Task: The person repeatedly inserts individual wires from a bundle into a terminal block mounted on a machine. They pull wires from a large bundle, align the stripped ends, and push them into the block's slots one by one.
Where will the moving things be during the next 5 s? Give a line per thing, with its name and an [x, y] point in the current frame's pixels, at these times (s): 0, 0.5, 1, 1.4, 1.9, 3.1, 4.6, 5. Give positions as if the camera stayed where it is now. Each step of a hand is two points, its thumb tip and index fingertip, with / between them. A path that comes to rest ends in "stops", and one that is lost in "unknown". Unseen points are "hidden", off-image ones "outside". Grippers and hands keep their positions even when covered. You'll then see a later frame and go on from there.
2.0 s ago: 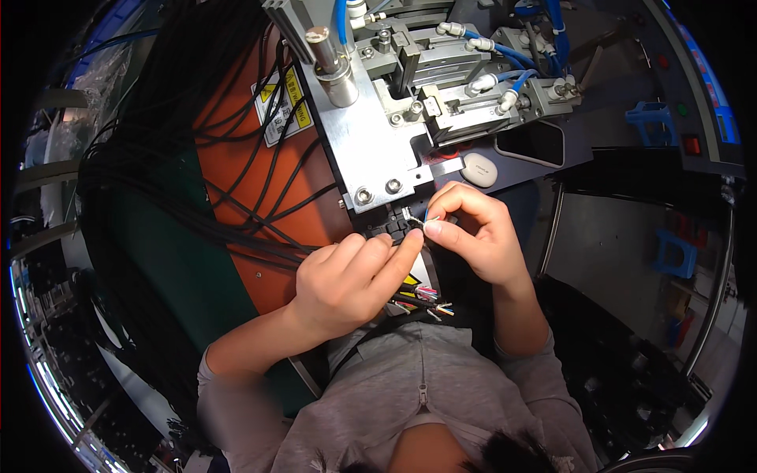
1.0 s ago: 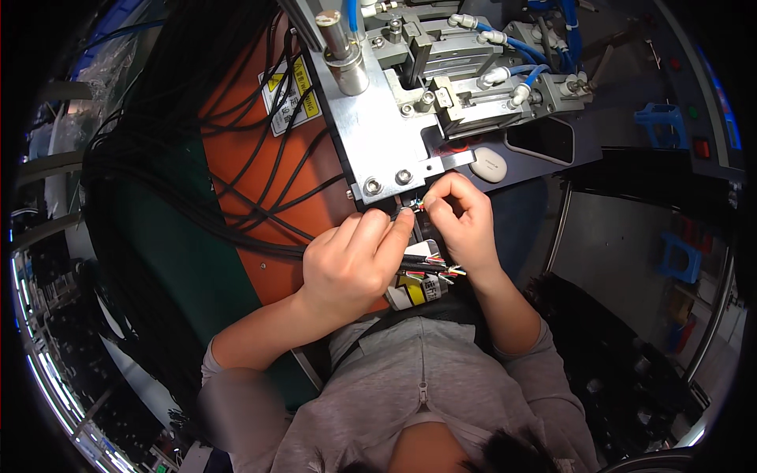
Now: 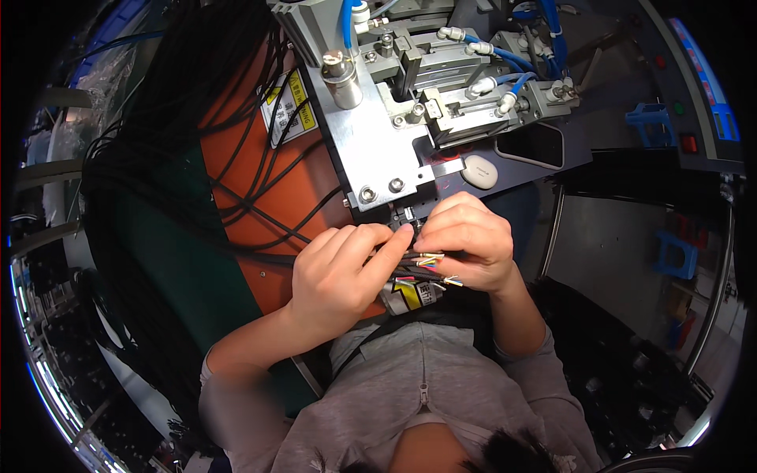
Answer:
black cable with colored wire ends: [410, 252] [408, 234] [399, 228] [414, 225] [409, 213] hidden hidden hidden
black cable with colored wire ends: hidden hidden hidden hidden hidden [425, 232] [407, 212] [407, 214]
left hand: [394, 256]/[404, 228] [391, 249]/[393, 230] [389, 252]/[391, 241] [386, 256]/[410, 229] [382, 243]/[407, 216] [405, 254]/[409, 219] [385, 243]/[408, 218] [389, 243]/[402, 219]
right hand: [417, 262]/[421, 244] [406, 235]/[422, 214] [407, 230]/[421, 223] [428, 227]/[431, 228] [424, 214]/[431, 217] [422, 241]/[440, 219] [421, 210]/[426, 213] [422, 210]/[427, 211]

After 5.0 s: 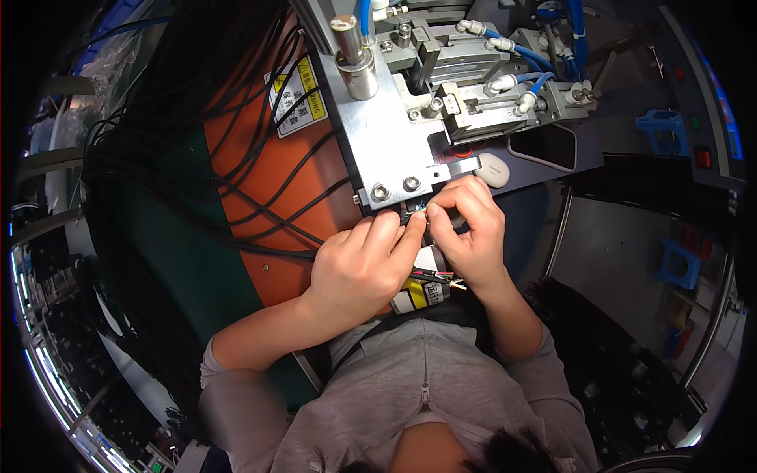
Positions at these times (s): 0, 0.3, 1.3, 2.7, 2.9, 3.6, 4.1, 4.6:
bundle of black cables: [286, 252] [281, 247] [273, 241] [270, 243] [278, 246] [285, 249] [281, 246] [277, 242]
black cable with colored wire ends: hidden hidden [433, 231] [422, 221] [424, 216] [419, 209] stops
left hand: [398, 239]/[412, 214] [397, 237]/[413, 212] [405, 258]/[422, 234] [380, 239]/[402, 220] [387, 242]/[406, 223] [392, 244]/[423, 216] [391, 240]/[415, 214] [378, 243]/[389, 222]
right hand: [433, 207]/[438, 208] [428, 206]/[431, 205] [434, 237]/[443, 222] [430, 227]/[442, 220] [434, 224]/[442, 223] [434, 207]/[439, 207] [431, 208]/[435, 208] [430, 203]/[436, 199]

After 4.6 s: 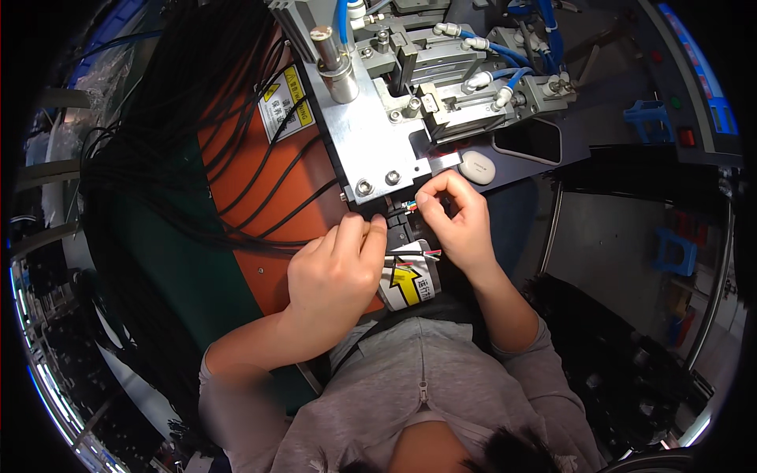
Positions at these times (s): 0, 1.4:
left hand: [368, 243]/[377, 222] [395, 247]/[390, 233]
right hand: [417, 202]/[422, 198] [399, 247]/[407, 233]

